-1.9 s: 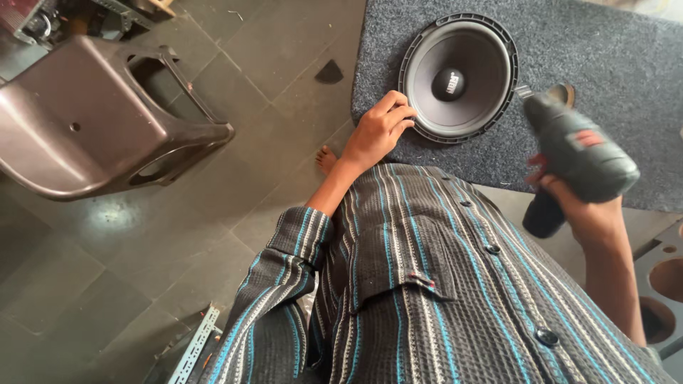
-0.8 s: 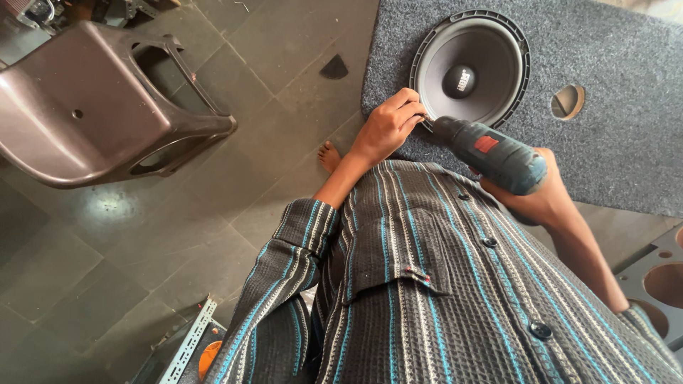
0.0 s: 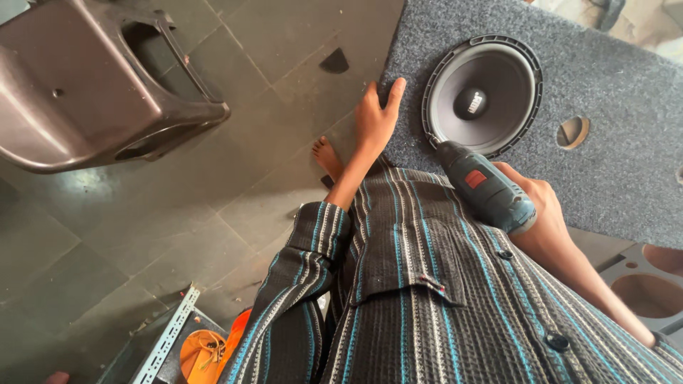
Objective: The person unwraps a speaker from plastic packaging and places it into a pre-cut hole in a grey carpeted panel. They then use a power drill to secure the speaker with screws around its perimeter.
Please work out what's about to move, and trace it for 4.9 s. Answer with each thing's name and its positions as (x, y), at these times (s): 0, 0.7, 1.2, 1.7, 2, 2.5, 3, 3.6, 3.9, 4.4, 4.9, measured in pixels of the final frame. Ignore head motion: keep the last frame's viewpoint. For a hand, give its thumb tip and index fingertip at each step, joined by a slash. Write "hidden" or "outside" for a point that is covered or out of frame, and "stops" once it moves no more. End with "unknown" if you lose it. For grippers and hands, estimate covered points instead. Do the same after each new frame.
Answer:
teal cordless drill: (489, 189) (481, 188) (481, 190) (485, 191) (482, 190) (470, 193) (456, 187) (455, 178) (456, 175) (464, 182) (475, 187)
left hand: (401, 80)/(387, 92) (400, 81)/(384, 87) (400, 81)/(378, 80) (405, 81)/(376, 73) (419, 89)/(375, 70) (424, 71)/(408, 73) (422, 68)/(409, 85) (419, 72)/(414, 63) (419, 71)/(412, 50) (419, 68)/(402, 48) (432, 103)/(384, 43)
right hand: (477, 203)/(481, 173) (478, 200)/(478, 165) (477, 202)/(477, 165) (478, 203)/(480, 165) (475, 200)/(479, 162) (468, 196)/(482, 165) (446, 190)/(472, 161) (441, 182)/(468, 154) (443, 184)/(467, 153) (463, 195)/(475, 158) (466, 198)/(487, 167)

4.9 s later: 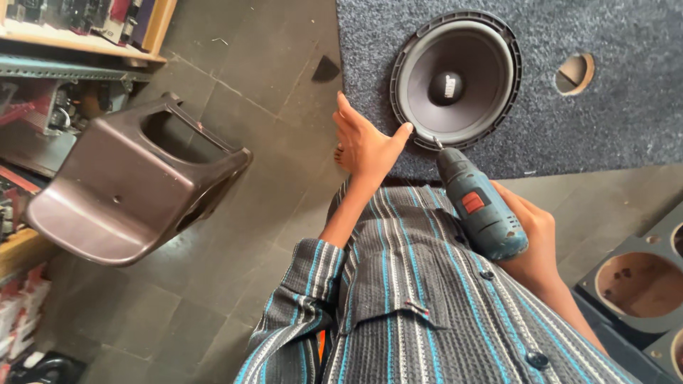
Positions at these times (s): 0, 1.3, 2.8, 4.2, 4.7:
teal cordless drill: (480, 205) (483, 188) (477, 194) (488, 177) (482, 174)
right hand: (475, 217)/(484, 180) (462, 213)/(471, 184) (460, 216)/(468, 172) (483, 197)/(481, 155) (479, 192)/(477, 152)

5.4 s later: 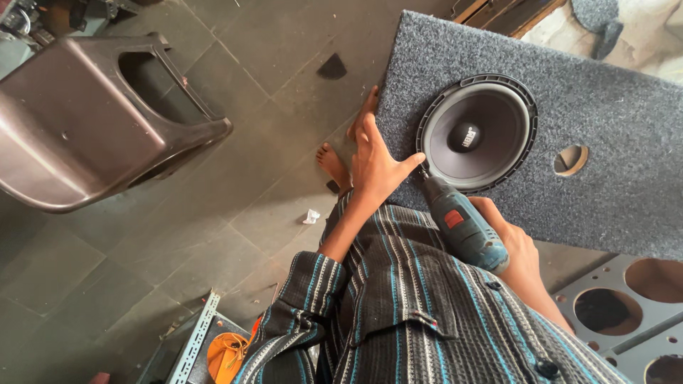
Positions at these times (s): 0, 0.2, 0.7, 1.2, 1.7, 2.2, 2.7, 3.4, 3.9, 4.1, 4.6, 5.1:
teal cordless drill: (465, 225) (467, 227) (466, 227) (454, 233) (438, 235) (441, 238) (446, 242) (438, 244) (437, 244) (438, 243) (447, 245) (474, 270)
left hand: (422, 156)/(368, 112) (421, 154)/(368, 110) (422, 153)/(372, 103) (422, 151)/(373, 106) (424, 151)/(374, 106) (420, 150)/(372, 103) (421, 160)/(369, 103) (415, 154)/(366, 101) (416, 154)/(368, 104) (416, 154)/(369, 110) (418, 154)/(373, 103) (411, 182)/(418, 180)
right hand: (453, 240)/(466, 204) (459, 237)/(468, 204) (463, 240)/(467, 203) (457, 246)/(461, 206) (440, 248)/(453, 213) (434, 254)/(453, 215) (435, 259)/(457, 216) (437, 257)/(454, 216) (436, 257)/(457, 216) (433, 256)/(459, 216) (439, 259)/(466, 221) (461, 280)/(492, 247)

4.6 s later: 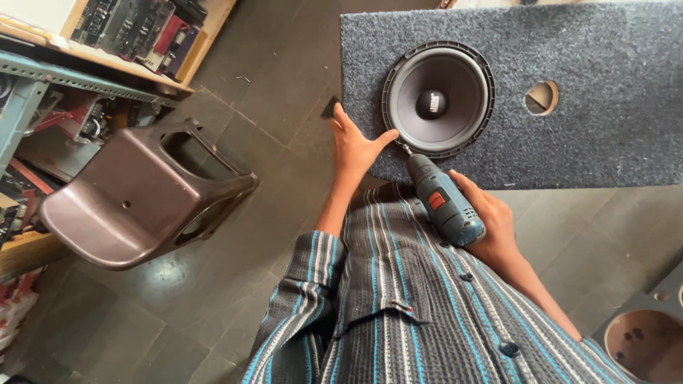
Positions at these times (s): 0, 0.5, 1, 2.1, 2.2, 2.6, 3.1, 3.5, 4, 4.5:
teal cordless drill: (445, 201) (479, 215) (488, 219) (487, 216) (489, 216) (489, 218) (479, 216) (474, 214) (463, 203) (467, 197)
left hand: (395, 132)/(341, 103) (396, 157)/(401, 153) (387, 156)/(389, 152) (395, 155)/(392, 153) (395, 153)/(392, 151) (389, 152)/(384, 147) (377, 158)/(376, 155) (376, 164)/(372, 161) (372, 175)/(368, 170) (371, 174)/(361, 172)
right hand: (444, 217)/(453, 172) (471, 230)/(487, 188) (473, 233)/(493, 198) (467, 230)/(495, 196) (467, 230)/(495, 196) (469, 232)/(493, 200) (465, 233)/(490, 202) (463, 221)/(481, 190) (444, 196)/(457, 163) (441, 191)/(454, 157)

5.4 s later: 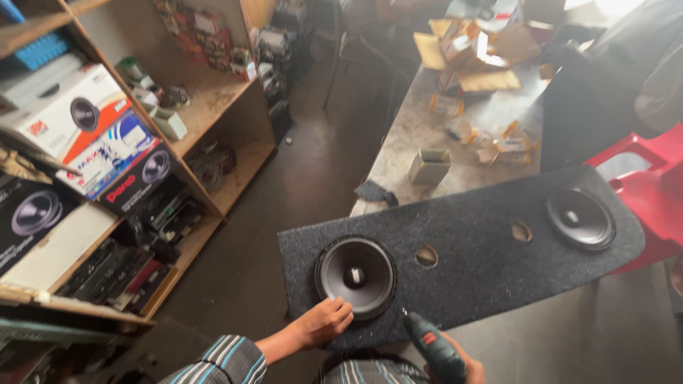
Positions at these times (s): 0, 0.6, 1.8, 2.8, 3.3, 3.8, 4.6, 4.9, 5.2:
teal cordless drill: (434, 346) (442, 345) (441, 340) (441, 334) (477, 305) (463, 251) (464, 249) (470, 250) (468, 265)
small dark screw: hidden hidden (352, 299) (352, 299) (357, 296) (346, 281) hidden hidden hidden
left hand: (340, 322)/(341, 317) (352, 304)/(352, 301) (352, 313)/(341, 305) (358, 313)/(354, 309) (352, 298)/(347, 296) (338, 290)/(335, 286) (334, 294)/(336, 287) (328, 294)/(329, 287) (341, 295)/(337, 291)
right hand: (429, 362)/(434, 328) (433, 366)/(442, 331) (430, 358)/(441, 326) (431, 354)/(444, 327) (460, 321)/(469, 309) (451, 268)/(457, 252) (450, 266)/(456, 251) (456, 267)/(462, 255) (455, 283)/(463, 268)

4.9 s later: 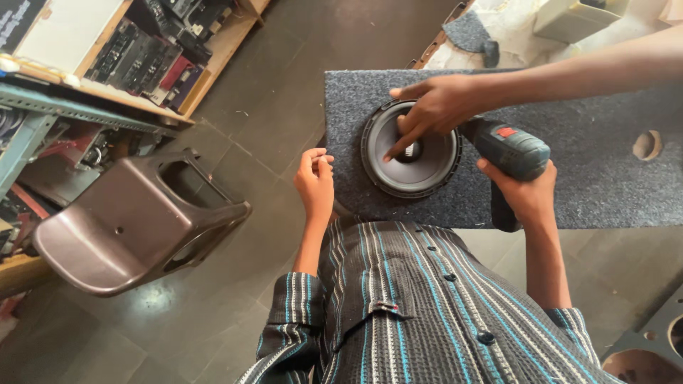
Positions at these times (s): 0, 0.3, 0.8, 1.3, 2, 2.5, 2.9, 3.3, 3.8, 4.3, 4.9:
teal cordless drill: (509, 148) (498, 166) (444, 222) (424, 224) (426, 223) (427, 201) (419, 193) (419, 192) (420, 190) (434, 185) (423, 176)
small dark screw: hidden hidden (377, 184) (367, 181) (370, 178) (351, 166) (345, 157) (346, 156) (339, 149) (369, 155) (361, 151)
left hand: (323, 158)/(325, 151) (338, 163)/(335, 158) (372, 181)/(378, 183) (371, 177)/(376, 181) (379, 174)/(385, 178) (364, 186)/(355, 181) (367, 181)/(358, 175) (368, 182)/(359, 175) (312, 154)/(319, 165) (328, 147)/(340, 146) (323, 140)/(336, 135)
right hand: (481, 164)/(495, 152) (472, 182)/(489, 168) (426, 243)/(439, 206) (405, 246)/(419, 208) (429, 236)/(428, 200) (436, 207)/(427, 180) (431, 201)/(420, 171) (430, 201)/(421, 173) (424, 190)/(416, 166) (439, 189)/(447, 168) (423, 184)/(439, 164)

